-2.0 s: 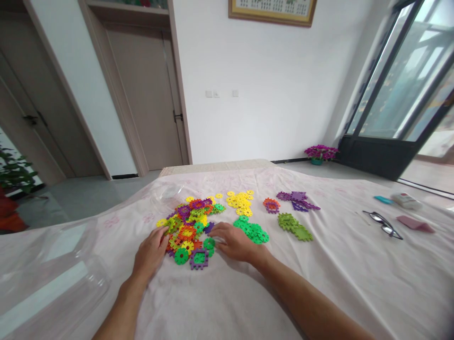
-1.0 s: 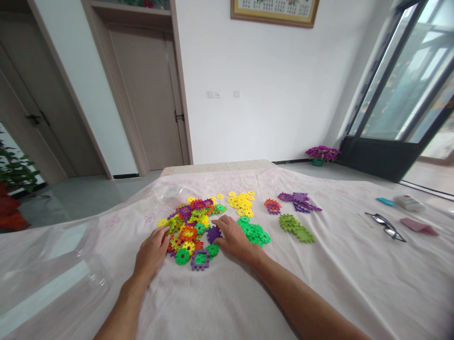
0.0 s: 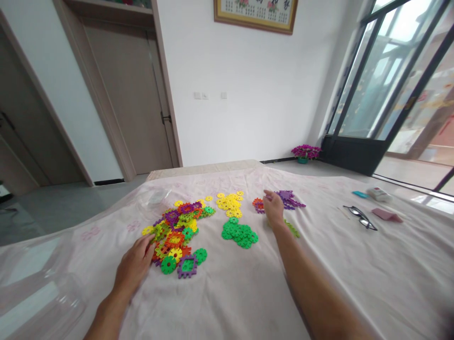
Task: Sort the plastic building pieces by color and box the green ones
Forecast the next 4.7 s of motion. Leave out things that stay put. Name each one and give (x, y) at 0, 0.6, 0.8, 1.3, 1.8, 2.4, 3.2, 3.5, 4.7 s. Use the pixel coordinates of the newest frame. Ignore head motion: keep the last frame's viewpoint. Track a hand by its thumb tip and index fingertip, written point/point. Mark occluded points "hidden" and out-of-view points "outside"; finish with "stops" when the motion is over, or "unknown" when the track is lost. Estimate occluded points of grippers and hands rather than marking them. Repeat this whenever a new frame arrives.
left hand: (152, 243)/(154, 236) (152, 244)/(155, 235) (152, 243)/(155, 236) (152, 243)/(155, 235) (152, 244)/(155, 236) (152, 244)/(155, 236) (157, 255)/(152, 240) (157, 257)/(152, 244) (142, 252)/(141, 245)
right hand: (265, 198)/(264, 192) (199, 270)/(195, 252) (199, 267)/(198, 254) (253, 208)/(256, 200) (262, 205)/(264, 203) (224, 246)/(218, 240) (213, 258)/(213, 257) (214, 257)/(212, 256) (205, 264)/(202, 253)

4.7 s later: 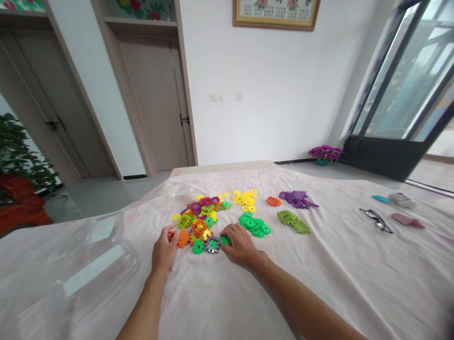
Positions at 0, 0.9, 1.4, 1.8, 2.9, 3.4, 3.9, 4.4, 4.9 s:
green round gear piece: (226, 241) (232, 230) (242, 223) hidden hidden hidden hidden hidden hidden
orange square frame piece: hidden hidden hidden hidden (216, 199) (217, 201) (233, 200) (269, 199) (280, 202)
right hand: (225, 245)/(222, 236) (232, 234)/(229, 229) (240, 225)/(238, 221) (214, 254)/(217, 241) (257, 205)/(253, 201) (219, 211)/(215, 205) (235, 196)/(233, 196) (268, 194)/(266, 195) (226, 208)/(226, 208)

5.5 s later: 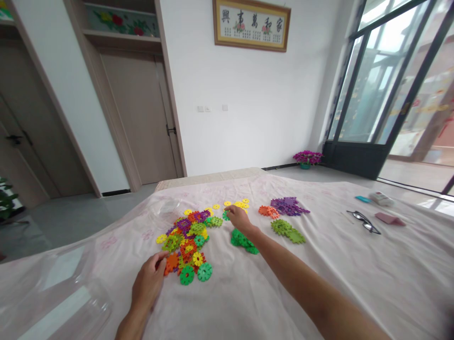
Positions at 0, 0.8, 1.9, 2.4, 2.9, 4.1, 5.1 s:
lime green square piece: hidden hidden (266, 220) (274, 230) (278, 231) hidden hidden
lime green square piece: hidden hidden (210, 224) (210, 224) (210, 224) (209, 224) (268, 213)
right hand: (229, 214)/(225, 211) (234, 225)/(233, 230) (267, 211)/(265, 215) (271, 232)/(270, 228) (217, 223)/(216, 216) (216, 229)/(213, 221) (270, 207)/(267, 209)

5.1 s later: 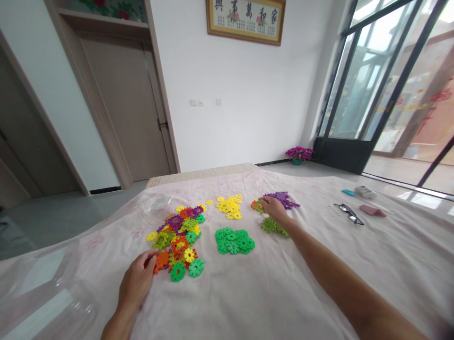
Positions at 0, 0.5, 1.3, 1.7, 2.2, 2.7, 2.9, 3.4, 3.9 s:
lime green square piece: (260, 207) (267, 223) hidden hidden hidden hidden hidden hidden hidden
green round gear piece: (191, 237) (191, 237) (191, 236) (216, 229) hidden hidden hidden hidden hidden
green round gear piece: hidden hidden hidden hidden hidden (199, 230) (204, 230) (240, 227) hidden
right hand: (262, 202)/(259, 204) (264, 225)/(262, 224) (194, 238)/(190, 237) (220, 224)/(213, 223) (204, 236)/(204, 233) (201, 230)/(203, 232) (210, 226)/(211, 230) (240, 220)/(240, 227) (241, 217)/(239, 226)

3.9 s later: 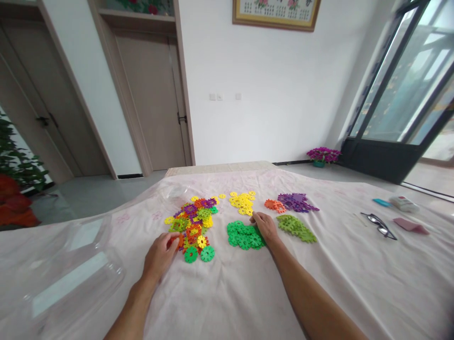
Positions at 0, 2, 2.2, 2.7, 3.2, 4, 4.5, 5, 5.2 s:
lime green square frame piece: (204, 214) hidden (205, 213) (228, 220) (271, 210) (280, 223) stops
right hand: (255, 213)/(252, 222) (256, 214)/(253, 222) (257, 213)/(253, 222) (241, 218)/(238, 212) (274, 208)/(272, 204) (281, 208)/(282, 206) (265, 204)/(270, 206) unknown

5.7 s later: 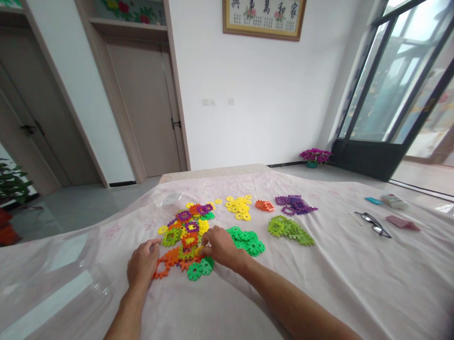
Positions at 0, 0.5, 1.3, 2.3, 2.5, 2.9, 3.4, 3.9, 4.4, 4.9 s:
yellow round gear piece: (205, 246) (235, 211) hidden hidden hidden hidden hidden hidden hidden hidden
solid orange square piece: hidden (201, 253) (201, 253) (201, 253) (201, 254) (198, 253) (231, 218) (272, 208) stops
green round gear piece: (206, 265) (206, 265) (206, 265) (206, 265) (206, 265) (206, 265) (206, 265) (206, 265) (210, 261) (225, 242)
right hand: (201, 253)/(204, 247) (236, 215)/(233, 209) (204, 225)/(204, 225) (217, 228)/(213, 227) (200, 261)/(201, 248) (205, 255)/(204, 245) (236, 216)/(235, 214) (252, 211)/(249, 207) (211, 272)/(209, 254) (226, 249)/(225, 242)

